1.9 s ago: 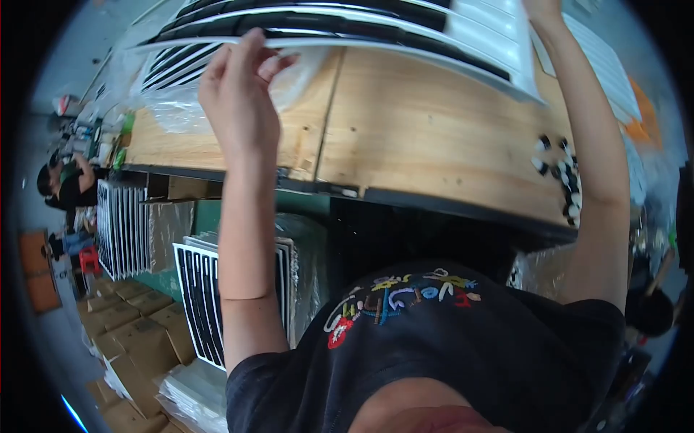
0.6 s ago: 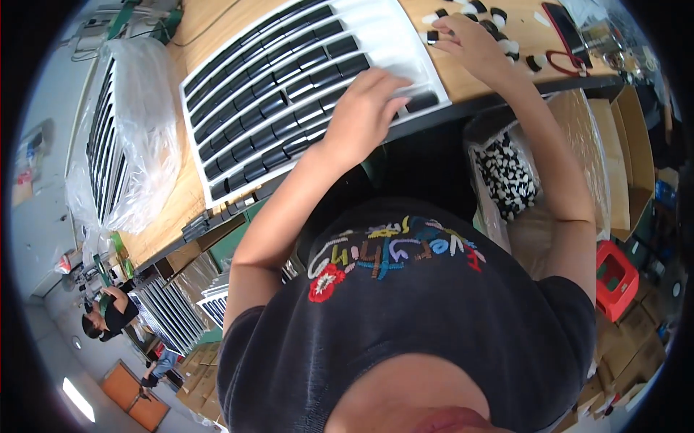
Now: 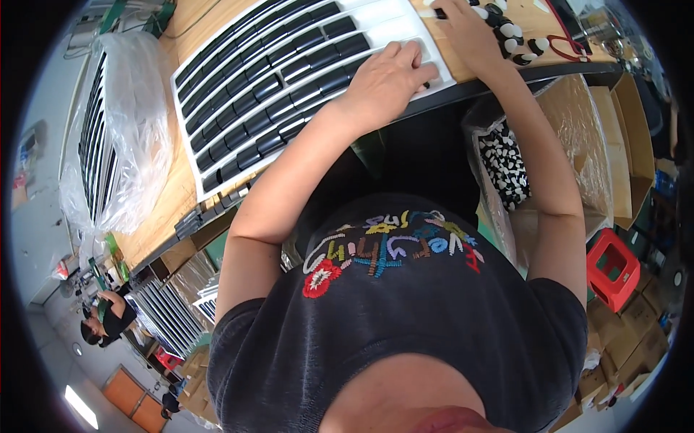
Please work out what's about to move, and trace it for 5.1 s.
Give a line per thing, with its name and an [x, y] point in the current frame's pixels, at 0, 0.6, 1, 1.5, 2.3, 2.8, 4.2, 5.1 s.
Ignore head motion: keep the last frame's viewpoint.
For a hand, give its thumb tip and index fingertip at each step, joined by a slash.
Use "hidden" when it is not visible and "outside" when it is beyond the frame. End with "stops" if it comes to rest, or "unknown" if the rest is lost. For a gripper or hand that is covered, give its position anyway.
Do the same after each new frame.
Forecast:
glossy black tube: [423, 84] [406, 70] [392, 59] [392, 110] [410, 174] [398, 107] hidden [409, 66]
glossy black tube: hidden hidden hidden hidden [367, 107] hidden [451, 66] [485, 46]
black and white plastic insert: hidden [479, 37] [456, 66] [421, 106] [433, 175] hidden hidden hidden
left hand: [415, 86]/[427, 76] [399, 90]/[414, 73] [392, 63]/[390, 48] [398, 109]/[397, 99] [420, 176]/[417, 171] [398, 113]/[396, 104] [447, 73]/[443, 58] [438, 90]/[439, 83]
right hand: [440, 25]/[439, 8] [485, 37]/[473, 29] [462, 75]/[460, 62] [424, 117]/[421, 94] [406, 102]/[377, 144] [418, 94]/[415, 88] [465, 69]/[462, 52] [494, 46]/[484, 31]

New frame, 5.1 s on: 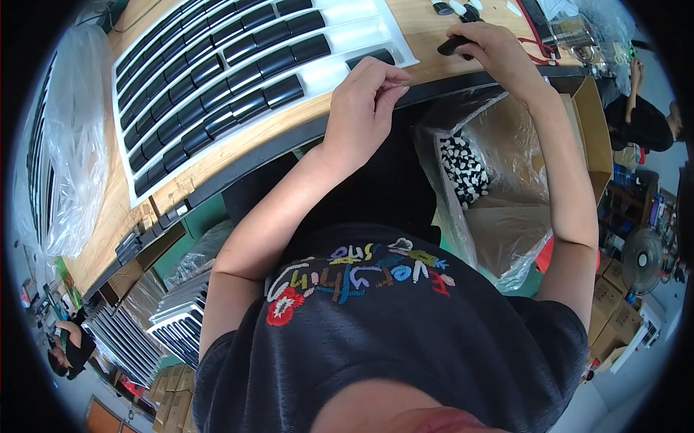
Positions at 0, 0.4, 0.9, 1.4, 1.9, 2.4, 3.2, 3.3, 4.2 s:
glossy black tube: [371, 60] [371, 60] [318, 75] stops
glossy black tube: [455, 44] [454, 41] [348, 62] [357, 62] [366, 62] stops
glossy black tube: [283, 92] [279, 91] [273, 89] [421, 61] [499, 39] [473, 46] [447, 46] [425, 51] [277, 139]
black and white plastic insert: hidden hidden hidden [519, 52] [519, 52] [460, 47] hidden hidden hidden
left hand: [401, 89]/[403, 81] [329, 68]/[338, 57] [277, 82]/[276, 70] [419, 59]/[414, 34] [423, 90]/[430, 80] [428, 93]/[432, 86] [296, 88]/[312, 77] [248, 108]/[260, 88] [279, 43]/[378, 49]
right hand: [464, 45]/[455, 29] [459, 41]/[453, 28] [329, 62]/[343, 48] [437, 66]/[438, 51] [495, 34]/[504, 27] [479, 41]/[487, 35] [460, 41]/[460, 32] [445, 38]/[446, 33] [361, 93]/[353, 70]

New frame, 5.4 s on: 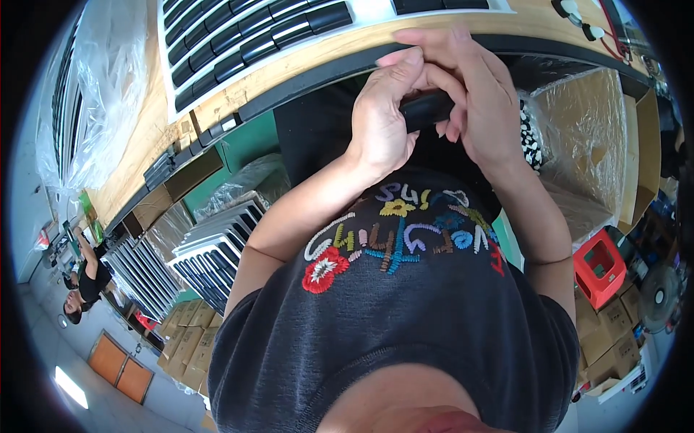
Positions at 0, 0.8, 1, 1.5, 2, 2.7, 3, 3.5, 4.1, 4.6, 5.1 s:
glossy black tube: [426, 109] outside [495, 0] outside stops
glossy black tube: [329, 18] [336, 19] [339, 19] [331, 19] outside [550, 27] [586, 16] outside [540, 9] [530, 1] [476, 5]
left hand: [397, 41]/[464, 97] [335, 28]/[346, 5] [341, 32]/[352, 7] [333, 31]/[330, 7] outside [531, 29]/[534, 16] [509, 32]/[515, 29] [513, 43]/[516, 40] [518, 47]/[519, 42] [410, 16]/[424, 8] [298, 41]/[307, 25]
right hand: [450, 42]/[407, 42] outside outside/[507, 2] outside/[549, 0] [543, 10]/[548, 1] [542, 37]/[541, 18] [579, 13]/outside outside [547, 11]/outside [539, 1]/outside outside/[503, 12]

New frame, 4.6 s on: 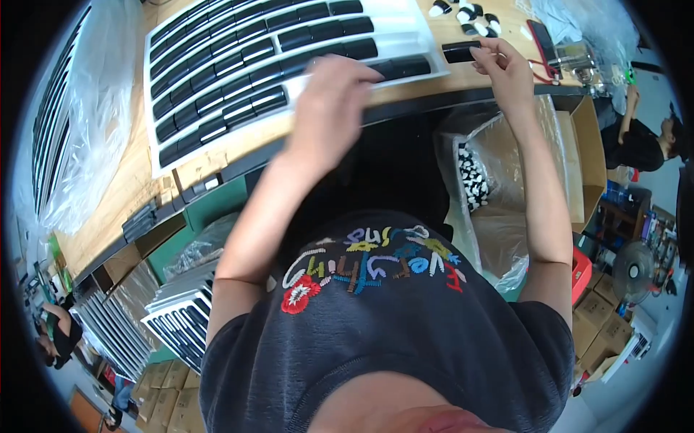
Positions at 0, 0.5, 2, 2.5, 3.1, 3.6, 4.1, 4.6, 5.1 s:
glossy black tube: [462, 52] [416, 63] [406, 67] stops
glossy black tube: [269, 100] [274, 97] [523, 66] [526, 62] [439, 61] [433, 60] [396, 68] stops
glossy black tube: [239, 113] [239, 113] [239, 113] [239, 113] [247, 108] [235, 103] [324, 95] [372, 83] [365, 90]
black and white plastic insert: hidden hidden hidden hidden hidden hidden hidden [490, 50] [396, 83]
left hand: [364, 86]/[375, 79] [271, 107]/[280, 93] [419, 85]/[422, 81] [389, 99]/[392, 92] [246, 117]/[254, 95] [240, 101]/[232, 81] [322, 95]/[324, 78] [365, 80]/[372, 67] [375, 93]/[374, 77]
right hand: [470, 51]/[474, 45] [430, 57]/[440, 65] [526, 67]/[534, 64] [528, 62]/[535, 57] [449, 54]/[459, 51] [448, 52]/[457, 51] [460, 47]/[471, 40] [485, 44]/[494, 46] [412, 92]/[411, 92]

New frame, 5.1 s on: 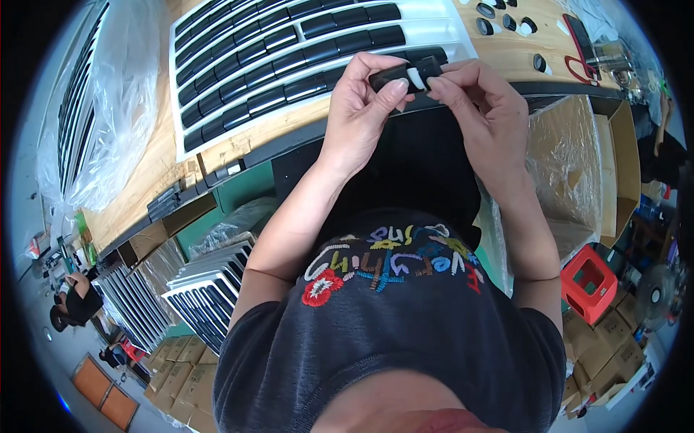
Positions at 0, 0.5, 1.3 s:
glossy black tube: [390, 79] [406, 145] [394, 146]
black and white plastic insert: [424, 73] [433, 147] [420, 145]
left hand: [401, 82]/[401, 65] [422, 144]/[423, 135] [401, 141]/[407, 138]
right hand: [441, 83]/[440, 82] [423, 53]/[379, 95] [408, 61]/[358, 100]

